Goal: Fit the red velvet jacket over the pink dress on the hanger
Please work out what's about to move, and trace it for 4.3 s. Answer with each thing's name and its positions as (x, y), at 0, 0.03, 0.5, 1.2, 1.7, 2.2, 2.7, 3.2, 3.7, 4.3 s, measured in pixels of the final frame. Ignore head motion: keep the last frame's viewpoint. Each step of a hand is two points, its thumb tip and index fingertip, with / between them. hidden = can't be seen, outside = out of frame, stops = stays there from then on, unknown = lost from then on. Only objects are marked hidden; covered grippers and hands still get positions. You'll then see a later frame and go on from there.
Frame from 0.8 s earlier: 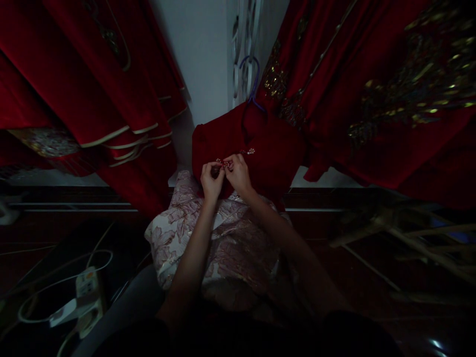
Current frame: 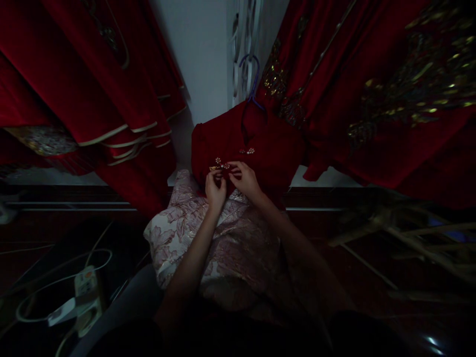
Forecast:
left hand: (224, 179)/(222, 171) (225, 181)/(223, 174) (223, 187)/(218, 184) (233, 192)/(230, 188) (236, 194)/(234, 192) stops
right hand: (233, 175)/(228, 165) (235, 177)/(231, 167) (242, 192)/(245, 187) (238, 193)/(241, 185) (241, 188)/(241, 184) (240, 188)/(238, 185) (239, 188)/(237, 186) (238, 191)/(237, 186) stops

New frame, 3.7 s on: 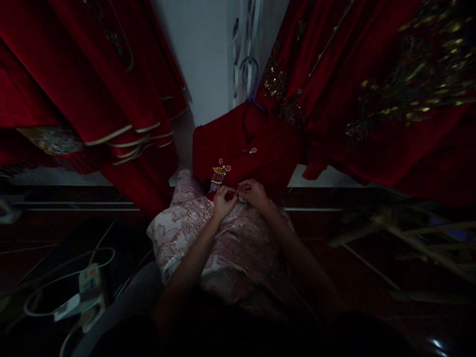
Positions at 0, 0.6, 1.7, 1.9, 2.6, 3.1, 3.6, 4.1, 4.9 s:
red velvet jacket: (247, 152) (246, 152) (246, 152) (246, 153) (249, 150) (251, 150) (254, 146) (263, 155) (260, 152)
left hand: (236, 194)/(236, 193) (237, 195)/(236, 194) (237, 193)/(234, 193) (235, 193)/(234, 194) (227, 166)/(228, 163) (228, 167)/(228, 164) (252, 160)/(253, 155) (252, 150)/(253, 146) (247, 146)/(253, 145)
right hand: (238, 192)/(238, 186) (239, 193)/(239, 185) (241, 192)/(239, 187) (239, 193)/(239, 188) (247, 196)/(246, 192) (246, 196)/(245, 192) (250, 201)/(250, 198) (252, 199)/(251, 195) (261, 160)/(260, 158)

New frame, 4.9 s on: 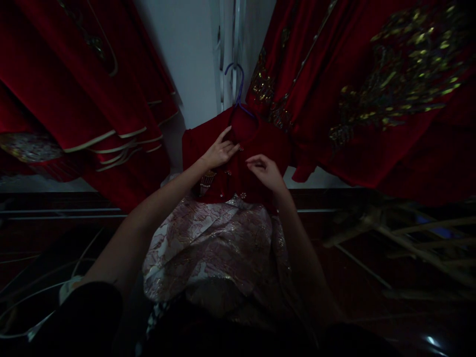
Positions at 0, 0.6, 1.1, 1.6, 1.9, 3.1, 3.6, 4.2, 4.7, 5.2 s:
red velvet jacket: (239, 159) (235, 136) (230, 143) (225, 151) (177, 189) (186, 192) stops
pink brocade dress: (219, 244) (219, 244) (219, 244) (219, 244) (228, 228) (230, 235) (229, 237) (226, 237) (227, 230) (226, 229)
left hand: (235, 150)/(242, 149) (197, 131)/(189, 110) unknown
right hand: (248, 164)/(248, 162) (263, 128)/(268, 131) (259, 140)/(271, 140) (275, 141)/(284, 140) (274, 135)/(278, 142) (272, 152)/(275, 155) (297, 145)/(296, 150) (279, 125)/(281, 129) (282, 119)/(283, 124) (280, 119)/(283, 124)

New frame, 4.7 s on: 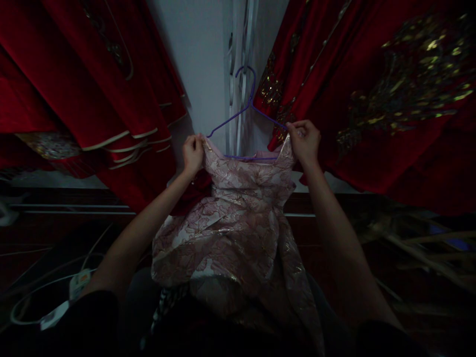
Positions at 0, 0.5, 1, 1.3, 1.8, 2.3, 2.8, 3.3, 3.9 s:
red velvet jacket: (196, 192) (196, 192) (196, 192) (196, 192) (196, 192) (196, 192) (193, 190) (190, 185) (189, 184)
left hand: (200, 135)/(205, 143) (185, 149)/(189, 154) (188, 140)/(191, 145) (185, 145)/(189, 153) (184, 147)/(188, 153) (205, 131)/(206, 138) (192, 179)/(195, 169) (190, 162)/(190, 160) (199, 168)/(197, 166)

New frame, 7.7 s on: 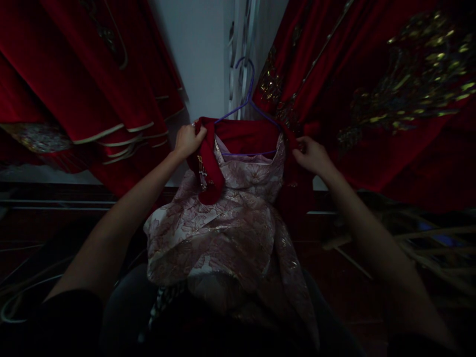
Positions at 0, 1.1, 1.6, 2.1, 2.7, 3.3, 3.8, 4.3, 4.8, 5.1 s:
red velvet jacket: (238, 139) (241, 159) (241, 160) (241, 161) (241, 161) (241, 159) stops
left hand: (203, 128)/(202, 131) (234, 164)/(235, 162) (229, 162)/(227, 159) (231, 165)/(235, 160) (236, 164)/(236, 163) (239, 167)/(238, 167) (237, 160)/(239, 163) (242, 183)/(242, 180) (237, 182)/(237, 187) (232, 185)/(235, 195)
right hand: (295, 152)/(294, 142) (240, 155)/(240, 150) (236, 162)/(237, 156) (239, 157)/(238, 153) (240, 161)/(239, 151) (240, 163)/(240, 156) (251, 189)/(254, 179) (254, 185)/(257, 176) (241, 189)/(243, 182) (239, 190)/(243, 184)

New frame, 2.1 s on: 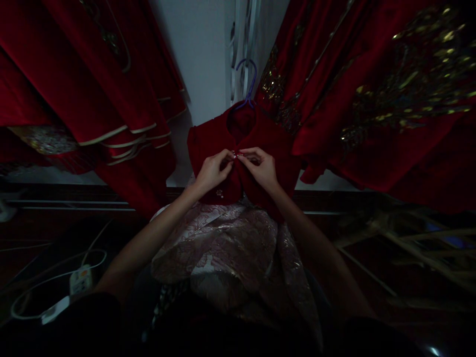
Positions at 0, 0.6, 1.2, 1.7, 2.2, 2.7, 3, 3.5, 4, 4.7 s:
left hand: (232, 165)/(236, 160) (238, 164)/(237, 163) (240, 167)/(239, 167) (239, 160)/(241, 163) (244, 183)/(244, 180) (238, 182)/(239, 187) (234, 185)/(236, 194) (221, 179)/(215, 173) (215, 175)/(216, 170) (218, 173)/(215, 172)
right hand: (241, 157)/(240, 153) (241, 161)/(240, 151) (241, 163)/(241, 156) (253, 189)/(256, 178) (255, 185)/(258, 176) (243, 189)/(245, 182) (241, 189)/(245, 184) (243, 185)/(248, 183) (224, 170)/(227, 170) (222, 173)/(226, 173)

